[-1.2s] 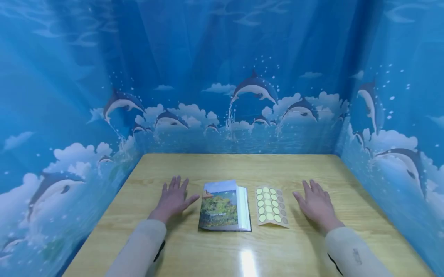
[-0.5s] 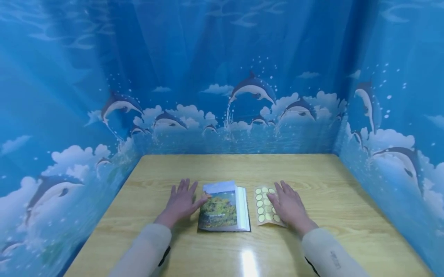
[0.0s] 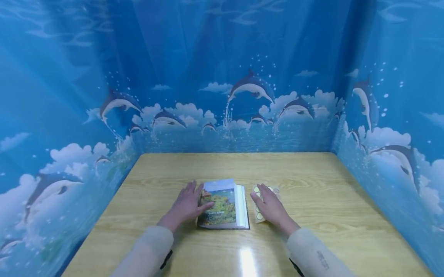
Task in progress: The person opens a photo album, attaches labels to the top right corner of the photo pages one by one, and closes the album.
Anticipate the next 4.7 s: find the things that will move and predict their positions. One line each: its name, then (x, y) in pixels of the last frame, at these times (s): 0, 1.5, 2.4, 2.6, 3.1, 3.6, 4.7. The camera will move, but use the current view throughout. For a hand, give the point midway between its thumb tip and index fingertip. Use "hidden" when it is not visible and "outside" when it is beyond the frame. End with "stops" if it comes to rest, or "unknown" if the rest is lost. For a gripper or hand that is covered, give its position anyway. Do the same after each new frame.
photo album with a landscape cover: (223, 205) (223, 204) (222, 204) (222, 203) (212, 202) (208, 202) (207, 204)
left hand: (207, 194) (218, 210) (206, 203) (199, 200) (176, 196) (167, 210) (188, 206)
right hand: (255, 189) (235, 206) (235, 210) (236, 210) stops

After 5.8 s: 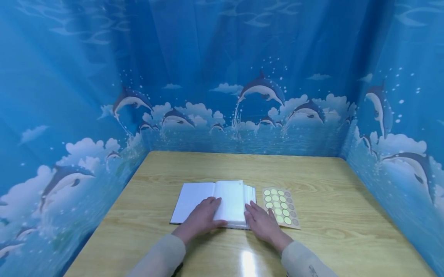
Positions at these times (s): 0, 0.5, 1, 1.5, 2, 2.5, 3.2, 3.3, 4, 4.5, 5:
left hand: (223, 211) (219, 210) (222, 214) (213, 204) (189, 195) (177, 209) (218, 209) (223, 211) (223, 213) (218, 212) (216, 211)

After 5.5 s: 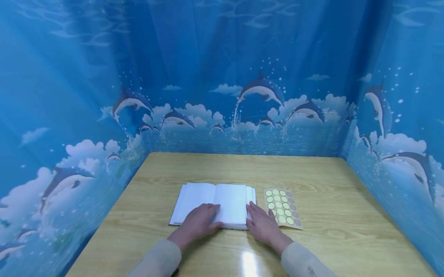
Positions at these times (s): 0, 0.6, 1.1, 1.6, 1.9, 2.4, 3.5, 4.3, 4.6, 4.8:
left hand: (220, 215) (211, 207) (184, 199) (175, 211) (199, 205) (225, 216) (215, 213) (195, 195) (186, 195) (181, 197)

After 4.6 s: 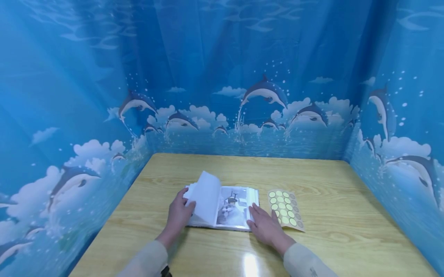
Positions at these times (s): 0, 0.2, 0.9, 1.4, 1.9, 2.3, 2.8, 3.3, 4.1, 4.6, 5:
photo album with a landscape cover: (218, 206) (218, 206) (218, 207) (218, 207) (223, 207) (232, 209) (235, 209) stops
left hand: (190, 196) (185, 198) (180, 208) (180, 210) (185, 212) (196, 212) (199, 213) (197, 211) (250, 193) (281, 204) (288, 212)

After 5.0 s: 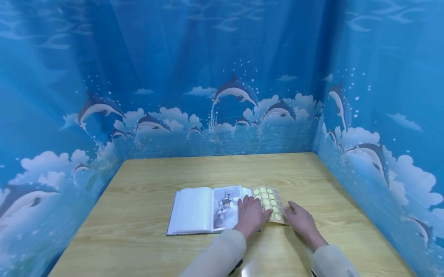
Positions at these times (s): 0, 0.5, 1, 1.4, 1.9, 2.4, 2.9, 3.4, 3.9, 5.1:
sheet of round gold stickers: (268, 205) (270, 204) (271, 202) (275, 193) (266, 184) (253, 185) (243, 188) (241, 191) (237, 189) (234, 192)
left hand: (264, 206) (268, 209) (270, 213) (269, 205) (259, 199) (246, 193) (241, 202) (237, 208) (233, 206) (234, 206)
right hand: (287, 205) (288, 205) (284, 209) (285, 199) (274, 193) (258, 193) (247, 196) (242, 199) (237, 205) (236, 205)

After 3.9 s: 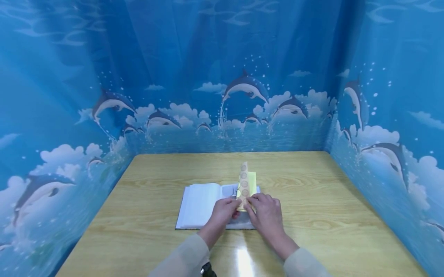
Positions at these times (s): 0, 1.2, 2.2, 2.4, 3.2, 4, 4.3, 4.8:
sheet of round gold stickers: (246, 187) (243, 190) (242, 192) (244, 191) (241, 192) (242, 192) (242, 190) (237, 192)

